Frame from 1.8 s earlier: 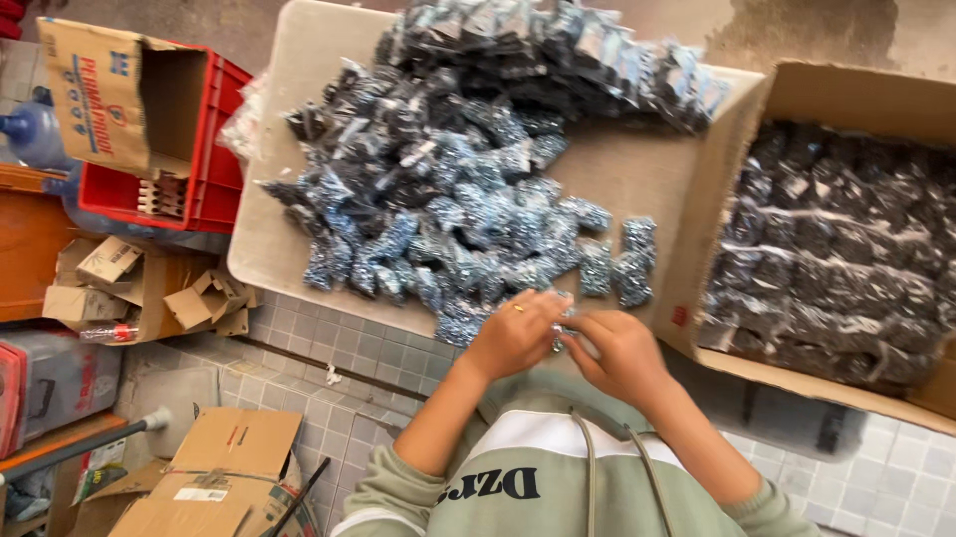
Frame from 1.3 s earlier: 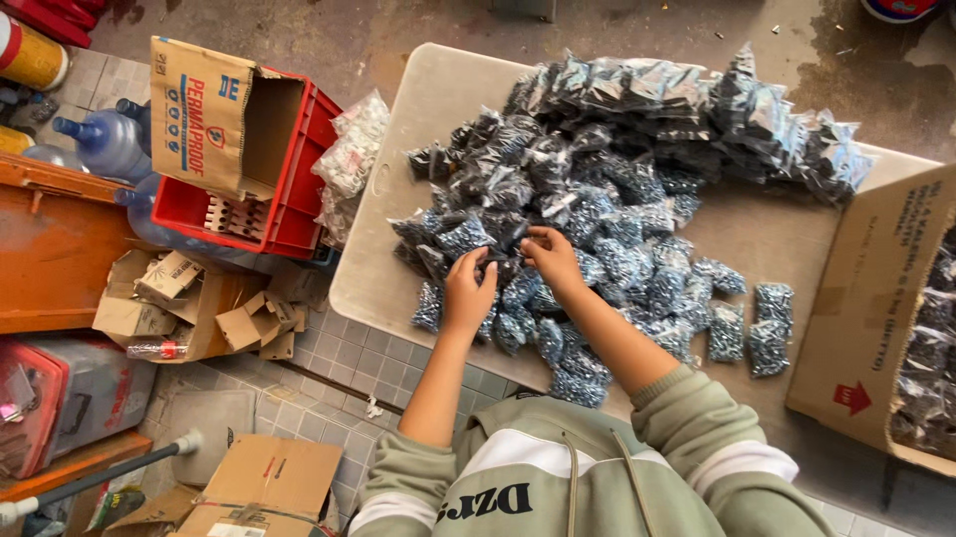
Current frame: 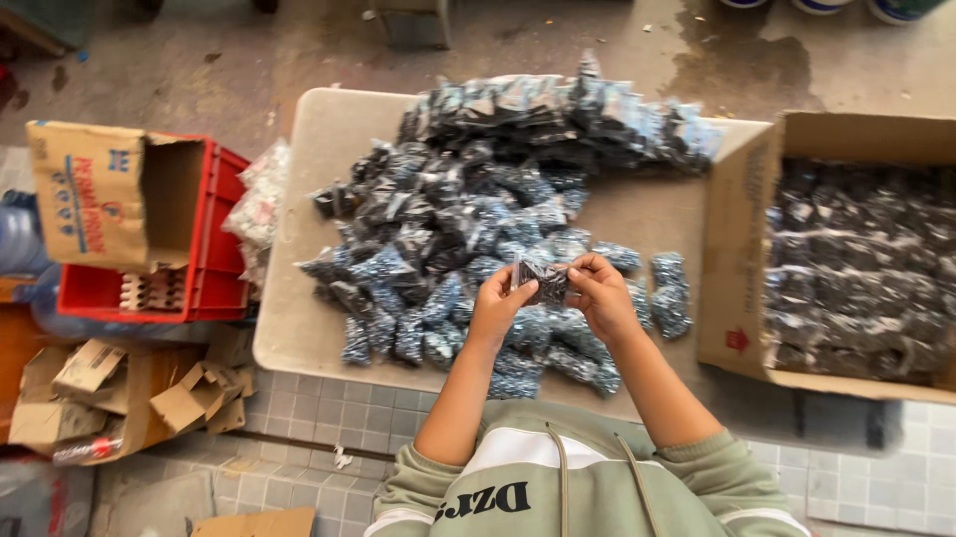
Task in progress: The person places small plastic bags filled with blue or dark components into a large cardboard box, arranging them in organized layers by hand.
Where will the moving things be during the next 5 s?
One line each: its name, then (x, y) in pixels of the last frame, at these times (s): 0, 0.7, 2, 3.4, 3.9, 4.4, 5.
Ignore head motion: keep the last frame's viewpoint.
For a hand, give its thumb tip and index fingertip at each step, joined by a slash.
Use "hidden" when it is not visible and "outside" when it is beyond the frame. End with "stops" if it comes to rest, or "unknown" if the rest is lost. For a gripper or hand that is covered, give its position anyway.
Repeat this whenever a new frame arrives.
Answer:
small bag of dark components: (542, 280) (827, 327) (787, 340) hidden hidden hidden hidden
small bag of dark components: hidden hidden hidden (468, 221) (606, 234) (848, 320) (819, 344)
left hand: (537, 281)/(530, 268) (826, 340)/(809, 317) (757, 334)/(756, 332) (461, 217)/(455, 214) (603, 239)/(590, 224) (851, 331)/(836, 313) (815, 358)/(804, 338)
right hand: (569, 270)/(573, 264) (839, 348)/(833, 324) (797, 350)/(813, 338) (474, 224)/(482, 214) (616, 243)/(618, 225) (859, 335)/(853, 325) (825, 358)/(825, 349)

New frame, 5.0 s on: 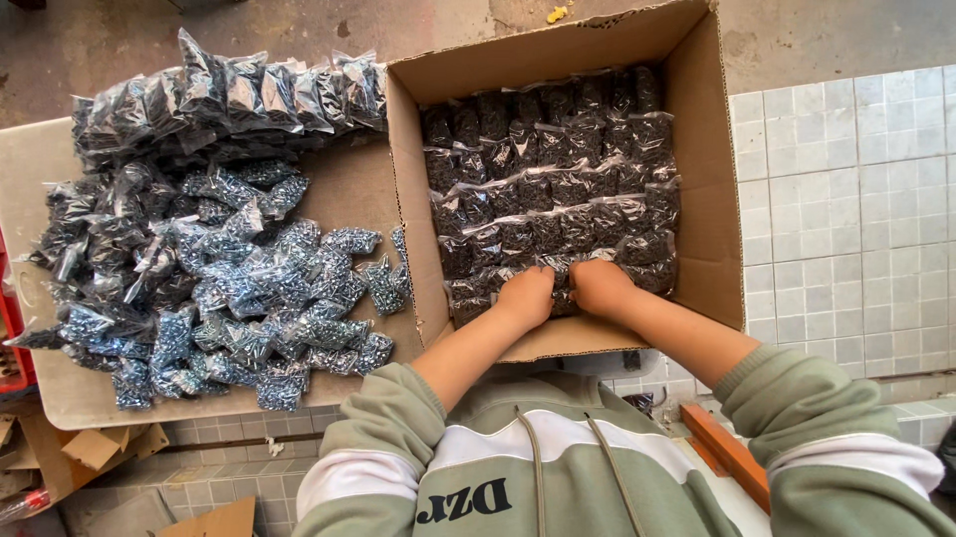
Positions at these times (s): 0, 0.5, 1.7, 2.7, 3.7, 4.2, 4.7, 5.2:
small bag of dark components: hidden hidden (186, 257) (258, 251) (593, 263) (597, 281) (593, 288) hidden
left hand: (550, 302)/(543, 282) (548, 296)/(542, 282) (170, 246)/(179, 249) (212, 256)/(217, 256) (587, 283)/(575, 256) (580, 303)/(567, 272) (574, 299)/(564, 277) (512, 267)/(507, 255)
right hand: (571, 295)/(576, 283) (575, 288)/(592, 265) (170, 237)/(195, 231) (285, 236)/(293, 231) (600, 279)/(609, 258) (625, 298)/(630, 289) (616, 306)/(619, 313) (518, 268)/(518, 263)

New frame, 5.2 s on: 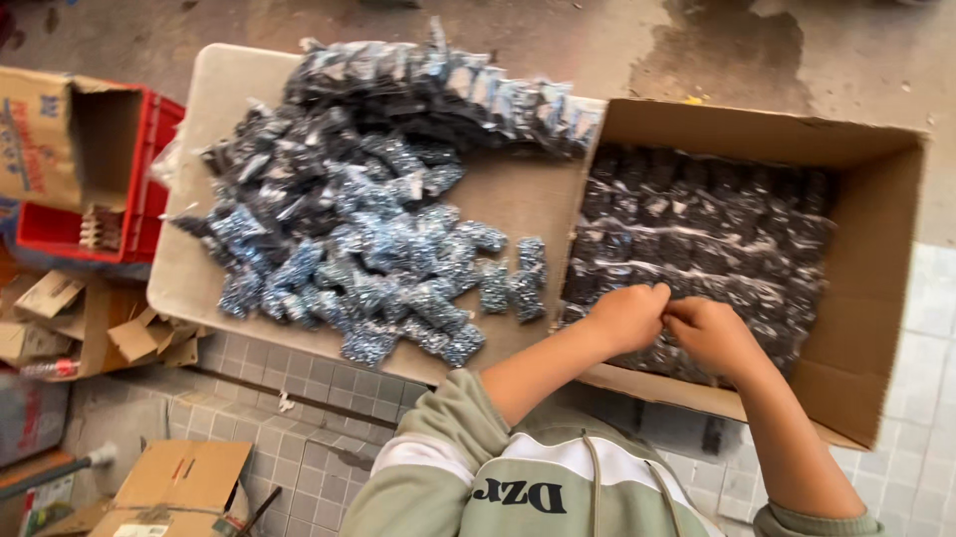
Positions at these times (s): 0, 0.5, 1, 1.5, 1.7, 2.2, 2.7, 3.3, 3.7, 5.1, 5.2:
small bag of dark components: hidden hidden (347, 209) (370, 211) (391, 213) (638, 280) (740, 357) (746, 366) (737, 369) hidden hidden
left hand: (657, 317)/(654, 305) (359, 219)/(363, 217) (338, 204)/(346, 207) (352, 210)/(359, 208) (379, 221)/(382, 205) (623, 292)/(621, 255) (733, 371)/(726, 348) (734, 376)/(724, 348) (728, 374)/(717, 340) (301, 231)/(302, 237) (297, 231)/(303, 235)
right hand: (667, 320)/(660, 316) (362, 217)/(369, 209) (347, 196)/(360, 199) (383, 221)/(385, 218) (404, 222)/(406, 222) (639, 293)/(655, 278) (745, 371)/(757, 360) (773, 390)/(761, 392) (756, 383)/(750, 388) (299, 201)/(303, 184) (301, 206)/(306, 194)

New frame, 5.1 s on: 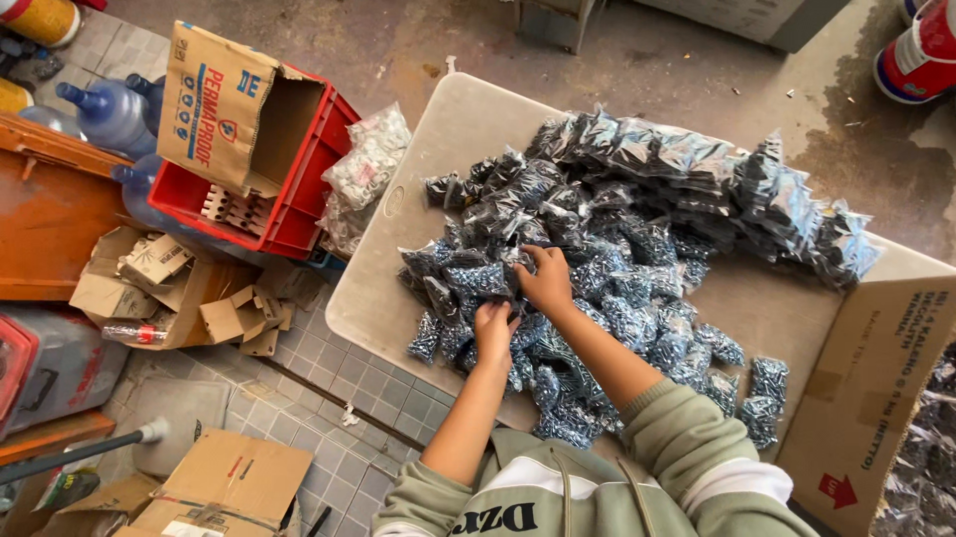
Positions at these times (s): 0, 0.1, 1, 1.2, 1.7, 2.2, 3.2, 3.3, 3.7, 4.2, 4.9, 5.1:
small bag of dark components: (515, 291) (512, 290) (839, 404) outside outside outside hidden hidden hidden hidden hidden hidden
small bag of dark components: hidden hidden hidden hidden hidden hidden hidden hidden hidden (533, 282) (706, 345) (823, 380)
left hand: (509, 298)/(495, 297) (507, 297)/(497, 296) (840, 425)/(830, 381) outside outside outside (924, 477)/(950, 449) (833, 427)/(838, 399) (562, 316)/(557, 307) (525, 299)/(519, 289) (703, 339)/(680, 329) (821, 387)/(791, 360)
right hand: (515, 266)/(522, 249) (513, 270)/(520, 259) (862, 426)/(864, 393) outside outside outside (921, 471)/(908, 447) (839, 432)/(826, 402) (581, 326)/(578, 299) (545, 289)/(536, 277) (700, 371)/(729, 354) (830, 421)/(862, 396)

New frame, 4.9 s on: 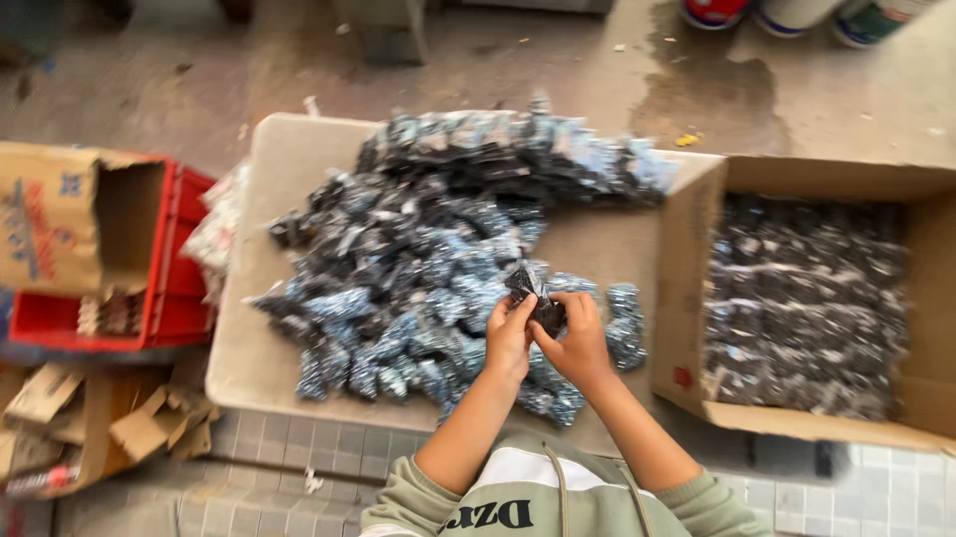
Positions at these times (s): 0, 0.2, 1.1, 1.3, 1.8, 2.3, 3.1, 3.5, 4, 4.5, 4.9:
small bag of dark components: (535, 298) (629, 295) (687, 222) (689, 220) (703, 216) stops
small bag of dark components: hidden hidden hidden hidden hidden hidden (362, 326) (414, 314) (666, 288) (738, 223) (716, 228)
left hand: (534, 294)/(523, 292) (630, 300)/(610, 286) (697, 264)/(675, 234) (699, 278)/(679, 236) (738, 273)/(723, 237) (487, 325)/(480, 308) (373, 334)/(362, 321) (419, 324)/(410, 305) (654, 306)/(635, 282) (737, 240)/(708, 221) (697, 272)/(696, 232)
right hand: (536, 323)/(551, 300) (642, 327)/(661, 296) (691, 245)/(686, 216) (690, 235)/(683, 206) (716, 220)/(716, 198) (470, 305)/(464, 295) (383, 332)/(382, 318) (438, 304)/(439, 301) (668, 304)/(679, 272) (720, 242)/(747, 218) (707, 235)/(713, 216)

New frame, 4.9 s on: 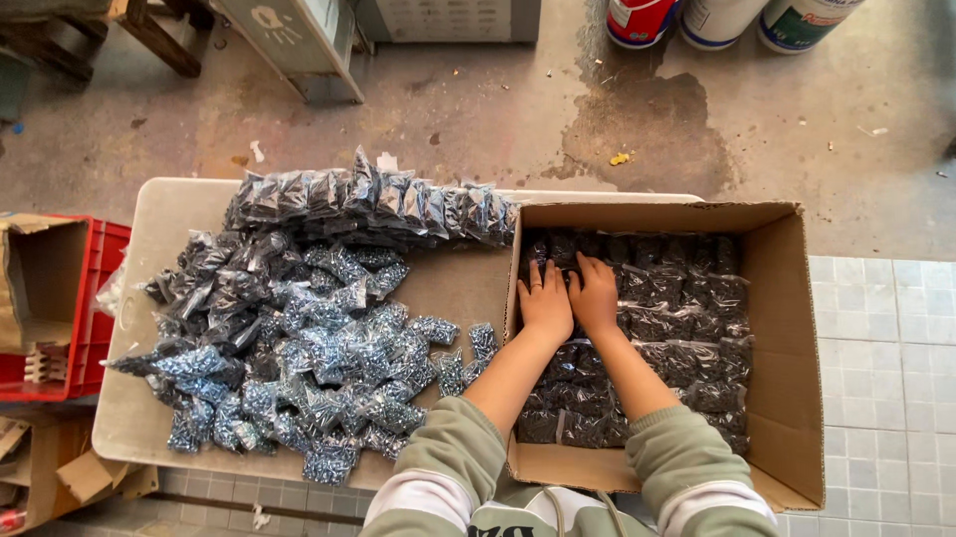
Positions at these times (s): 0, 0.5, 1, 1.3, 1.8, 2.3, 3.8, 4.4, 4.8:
small bag of dark components: hidden hidden hidden hidden (170, 360) (182, 357) (602, 290) (591, 264) hidden
left hand: (556, 311)/(556, 269) (569, 306)/(571, 276) (313, 346)/(298, 317) (199, 379)/(186, 358) (175, 385)/(169, 367) (196, 371)/(177, 357) (593, 294)/(589, 290) (579, 283)/(585, 250) (579, 283)/(585, 263)
right hand: (573, 270)/(577, 251) (579, 286)/(572, 273) (315, 326)/(309, 313) (198, 363)/(195, 354) (251, 384)/(236, 367) (189, 364)/(207, 341) (613, 297)/(625, 283) (607, 285)/(598, 246) (585, 278)/(579, 256)

